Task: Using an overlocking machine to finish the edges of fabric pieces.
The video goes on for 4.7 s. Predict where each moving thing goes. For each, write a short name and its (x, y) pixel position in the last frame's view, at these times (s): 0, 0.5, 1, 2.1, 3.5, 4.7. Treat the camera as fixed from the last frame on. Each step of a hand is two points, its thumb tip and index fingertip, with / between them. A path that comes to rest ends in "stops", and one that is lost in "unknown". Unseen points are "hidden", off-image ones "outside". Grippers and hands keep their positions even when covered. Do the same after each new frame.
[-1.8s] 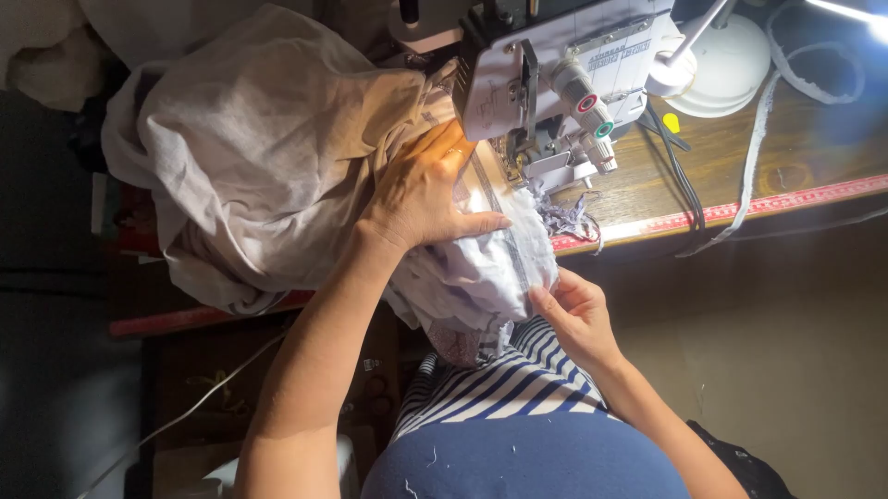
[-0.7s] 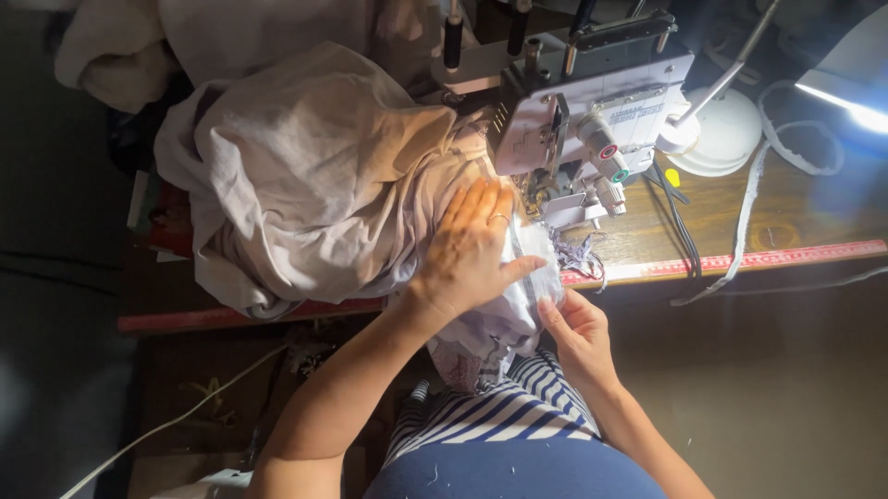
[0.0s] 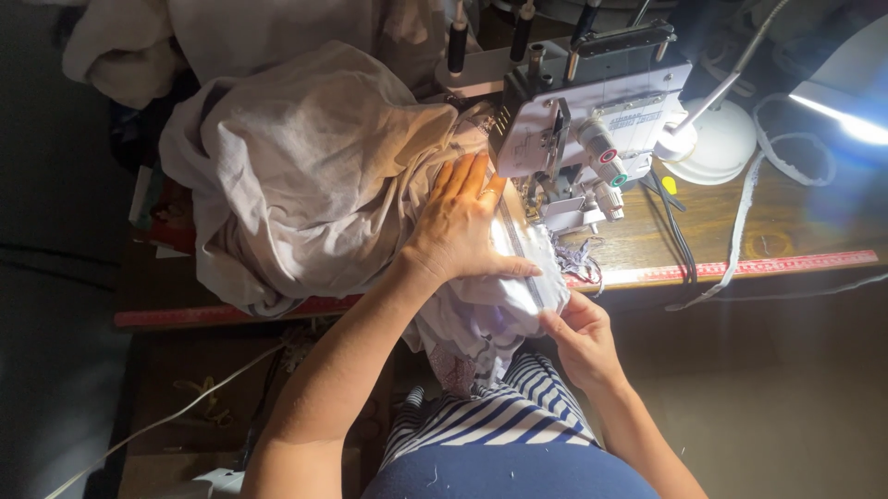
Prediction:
left hand: (542, 275)/(503, 172) (541, 264)/(500, 160) (541, 266)/(510, 200) (541, 271)/(530, 234) (530, 283)/(505, 183) (526, 259)/(497, 161)
right hand: (531, 305)/(533, 299) (535, 307)/(536, 295) (515, 325)/(521, 317) (549, 296)/(547, 285) (551, 290)/(542, 288) (547, 275)/(549, 268)

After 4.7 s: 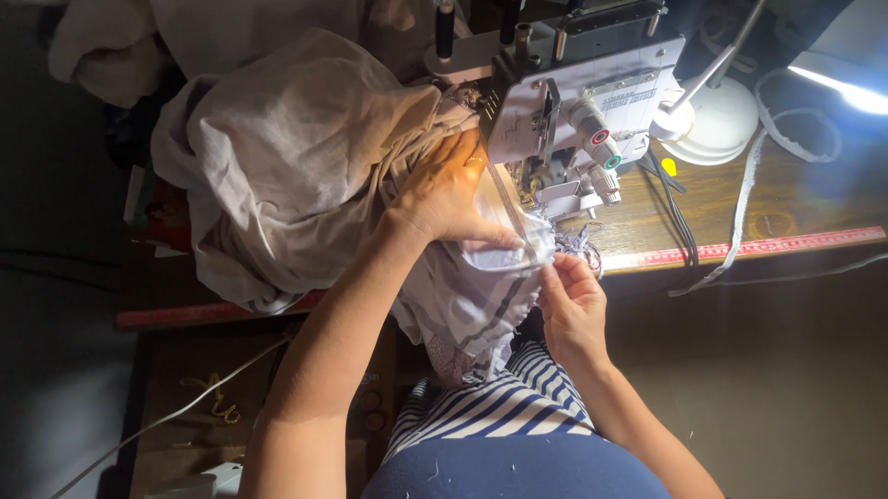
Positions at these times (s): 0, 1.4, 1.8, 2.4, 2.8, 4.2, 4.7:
large pale striped fabric: (333, 191) (322, 179) (339, 191) (293, 159) (298, 172) (313, 187) (315, 184)
left hand: (520, 248)/(489, 150) (498, 190)/(471, 139) (238, 166)/(198, 128) (463, 194)/(424, 137) (535, 266)/(509, 212) (531, 255)/(499, 173) (544, 258)/(513, 198)
right hand: (543, 263)/(545, 256) (507, 294)/(532, 262) (558, 318)/(541, 291) (534, 362)/(541, 361) (540, 371)/(536, 366) (534, 339)/(537, 343) (538, 330)/(540, 338)

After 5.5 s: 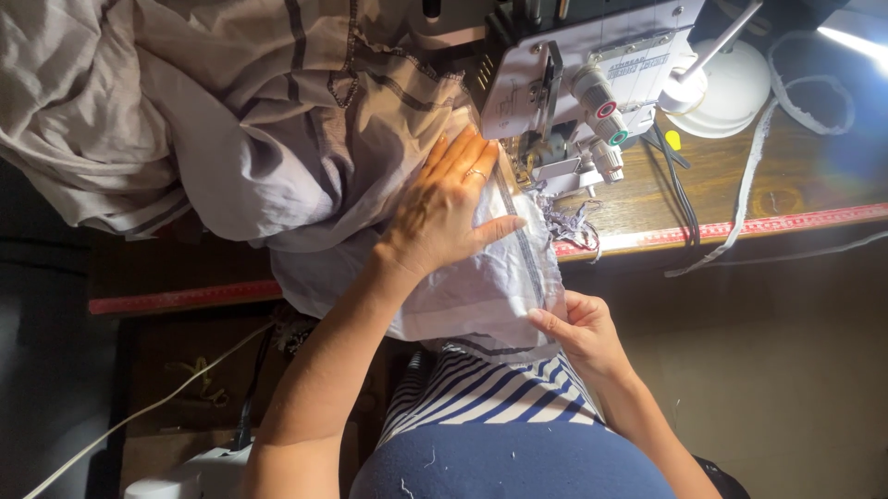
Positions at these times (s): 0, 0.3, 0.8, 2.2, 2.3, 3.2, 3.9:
left hand: (523, 222)/(494, 148) (536, 246)/(503, 180) (534, 246)/(497, 163) (531, 236)/(501, 156) (533, 241)/(499, 153) (528, 244)/(503, 163) (528, 239)/(495, 143)
right hand: (521, 307)/(533, 318) (520, 308)/(533, 318) (522, 309)/(527, 308) (524, 291)/(527, 287) (522, 291)/(524, 284) (524, 279)/(527, 271) (523, 273)/(527, 272)

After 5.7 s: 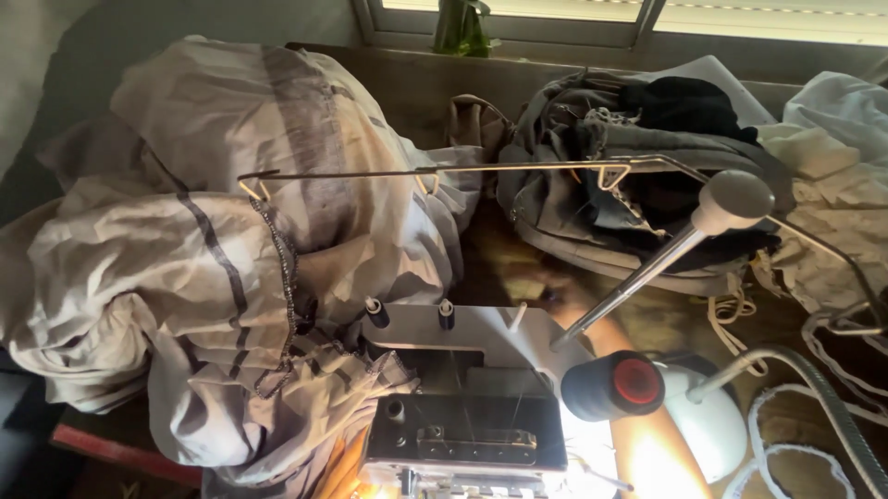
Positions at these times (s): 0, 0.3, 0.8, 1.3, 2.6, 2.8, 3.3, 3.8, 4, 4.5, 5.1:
large pale striped fabric: hidden hidden hidden (230, 339) (207, 409) (203, 407) (212, 405) stops
small black thread spool: hidden (548, 296) (544, 283) (517, 280) (500, 337) (500, 337) (500, 337) hidden hidden hidden hidden
right hand: (519, 301)/(510, 274) (561, 286)/(553, 267) (551, 296)/(553, 283) (512, 273)/(509, 263) outside outside outside outside outside outside outside

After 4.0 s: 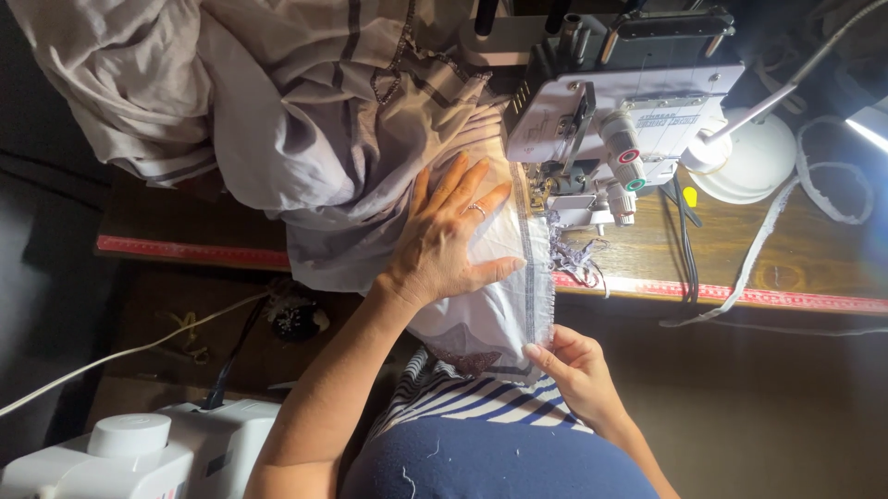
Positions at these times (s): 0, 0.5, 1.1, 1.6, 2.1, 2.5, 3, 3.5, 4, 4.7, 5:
left hand: (517, 265)/(510, 189) (522, 264)/(515, 180) (522, 252)/(518, 168) (543, 265)/(522, 183) (542, 270)/(523, 169) (548, 270)/(527, 188) (539, 266)/(523, 179) (536, 263)/(518, 166) (533, 261)/(516, 162) (546, 266)/(523, 187) (543, 261)/(522, 180)
right hand: (528, 349)/(525, 352) (531, 339)/(522, 331) (523, 336)/(520, 315) (523, 341)/(517, 324) (514, 333)/(517, 326) (517, 351)/(521, 333) (517, 355)/(515, 328) (514, 355)/(512, 336) (512, 358)/(511, 340) (519, 369)/(511, 358) (515, 371)/(510, 359)

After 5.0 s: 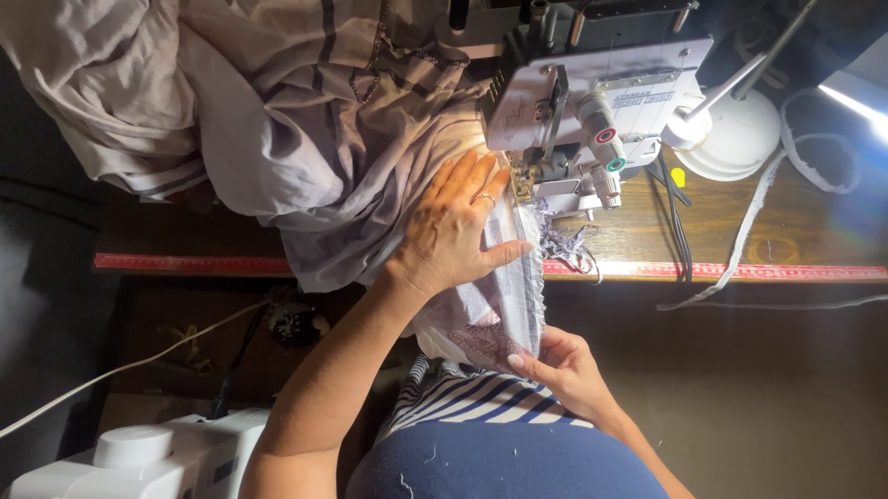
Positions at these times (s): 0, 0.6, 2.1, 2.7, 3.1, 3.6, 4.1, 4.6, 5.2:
large pale striped fabric: (298, 152) (298, 153) (295, 139) (295, 134) (294, 136) (289, 134) (286, 129) (293, 138) (303, 134)
left hand: (531, 247)/(505, 169) (531, 247)/(500, 156) (528, 250)/(499, 155) (517, 236)/(490, 122) (516, 224)/(482, 135) (510, 212)/(474, 138) (508, 197)/(485, 78) (506, 263)/(499, 155) (441, 225)/(453, 166)
right hand: (512, 359)/(506, 347) (508, 358)/(503, 338) (533, 326)/(535, 329) (530, 325)/(533, 329) (529, 323)/(537, 333) (527, 321)/(533, 329) (517, 326)/(525, 324) (522, 324)/(526, 325) (519, 311)/(523, 317)

